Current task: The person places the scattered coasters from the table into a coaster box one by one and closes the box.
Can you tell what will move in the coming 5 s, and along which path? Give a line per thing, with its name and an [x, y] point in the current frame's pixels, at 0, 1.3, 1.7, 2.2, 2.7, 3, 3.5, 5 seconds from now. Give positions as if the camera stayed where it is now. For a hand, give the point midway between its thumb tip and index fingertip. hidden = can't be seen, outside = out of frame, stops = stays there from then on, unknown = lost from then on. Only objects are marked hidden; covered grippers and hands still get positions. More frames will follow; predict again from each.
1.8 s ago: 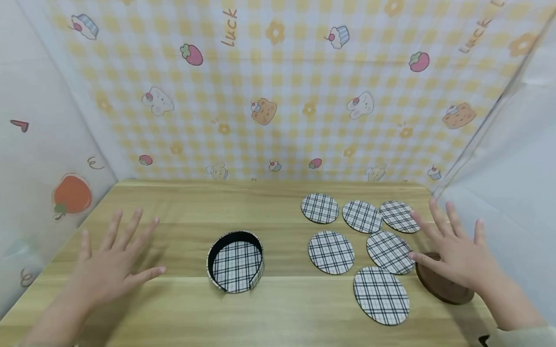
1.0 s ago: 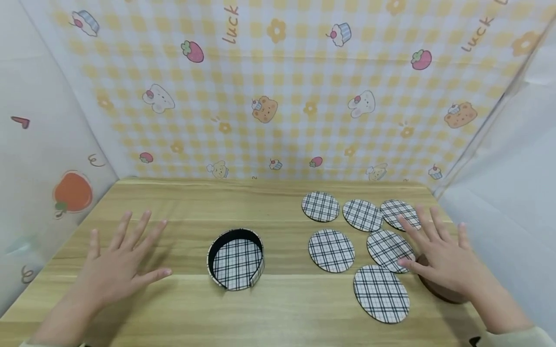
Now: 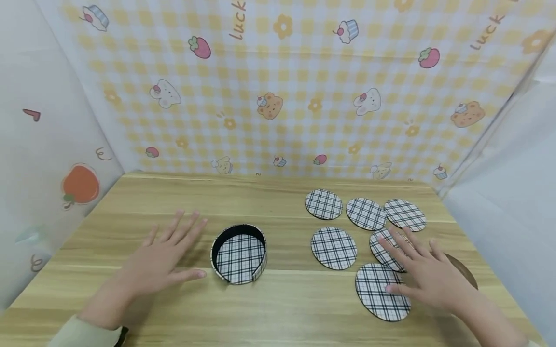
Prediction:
black-and-white plaid coaster: [383, 292] [383, 292] [381, 290] [378, 288] [364, 283] [354, 276] [336, 264] [251, 245]
left hand: [200, 247] [222, 250] stops
right hand: [380, 265] [374, 299] [373, 299] [369, 295] [357, 287] [348, 282] [329, 269] [244, 249]

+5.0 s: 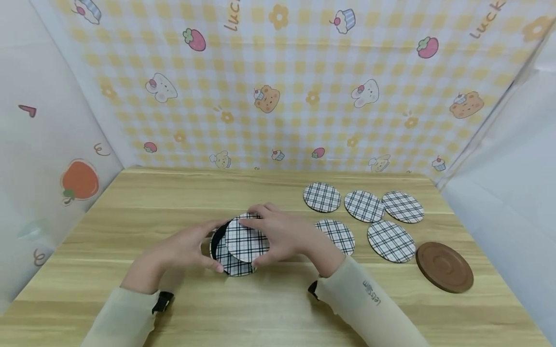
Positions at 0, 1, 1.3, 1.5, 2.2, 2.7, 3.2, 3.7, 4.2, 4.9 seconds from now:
black-and-white plaid coaster: [248, 239] [236, 245] [234, 243] [235, 243] [240, 246] stops
right hand: [242, 243] [229, 252] [227, 251] [227, 252] [238, 248] [271, 241] [304, 238] [324, 242] stops

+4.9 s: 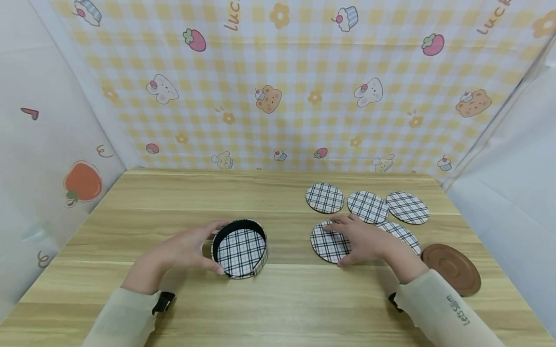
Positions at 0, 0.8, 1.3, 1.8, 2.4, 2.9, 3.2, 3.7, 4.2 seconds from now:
black-and-white plaid coaster: [332, 242] [321, 240] [307, 238] [294, 236] [266, 235] [249, 238] [243, 242] [234, 246] [234, 246]
right hand: [327, 247] [317, 245] [303, 244] [290, 243] [262, 241] [245, 245] [238, 248] [228, 253] [230, 253]

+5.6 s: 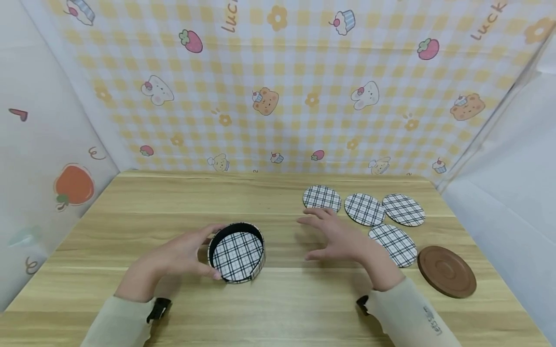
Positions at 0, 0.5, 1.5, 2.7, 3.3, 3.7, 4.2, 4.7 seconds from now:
black-and-white plaid coaster: [394, 246] [394, 246] [394, 246] [386, 245] [376, 242] [364, 241] [346, 240] [328, 240]
right hand: [298, 240] [342, 236] [377, 246] [375, 248] [365, 245] [354, 243] [338, 244] [319, 243]

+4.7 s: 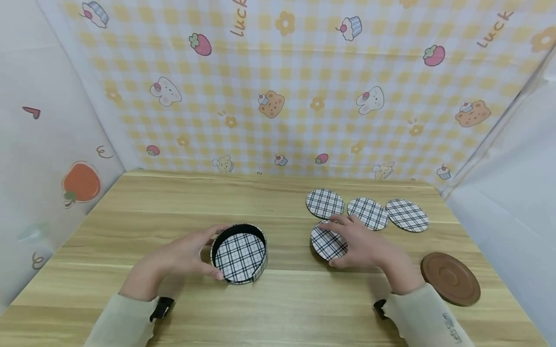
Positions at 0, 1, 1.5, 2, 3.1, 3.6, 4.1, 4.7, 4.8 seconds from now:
black-and-white plaid coaster: [331, 242] [289, 233] [260, 237] [242, 245] [233, 251] [236, 257] stops
right hand: [322, 246] [279, 240] [251, 246] [234, 253] [223, 261] [232, 256] [261, 244] [304, 220] [309, 217]

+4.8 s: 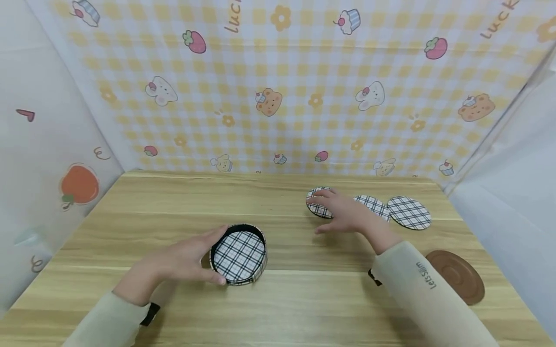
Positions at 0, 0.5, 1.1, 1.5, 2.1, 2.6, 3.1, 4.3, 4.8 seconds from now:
black-and-white plaid coaster: [322, 202] [322, 202] [322, 202] [322, 202] [321, 204] [318, 209] [314, 217] [290, 232] [272, 237]
right hand: [308, 216] [320, 207] [322, 205] [320, 206] [319, 207] [317, 212] [313, 220] [288, 237] [270, 244]

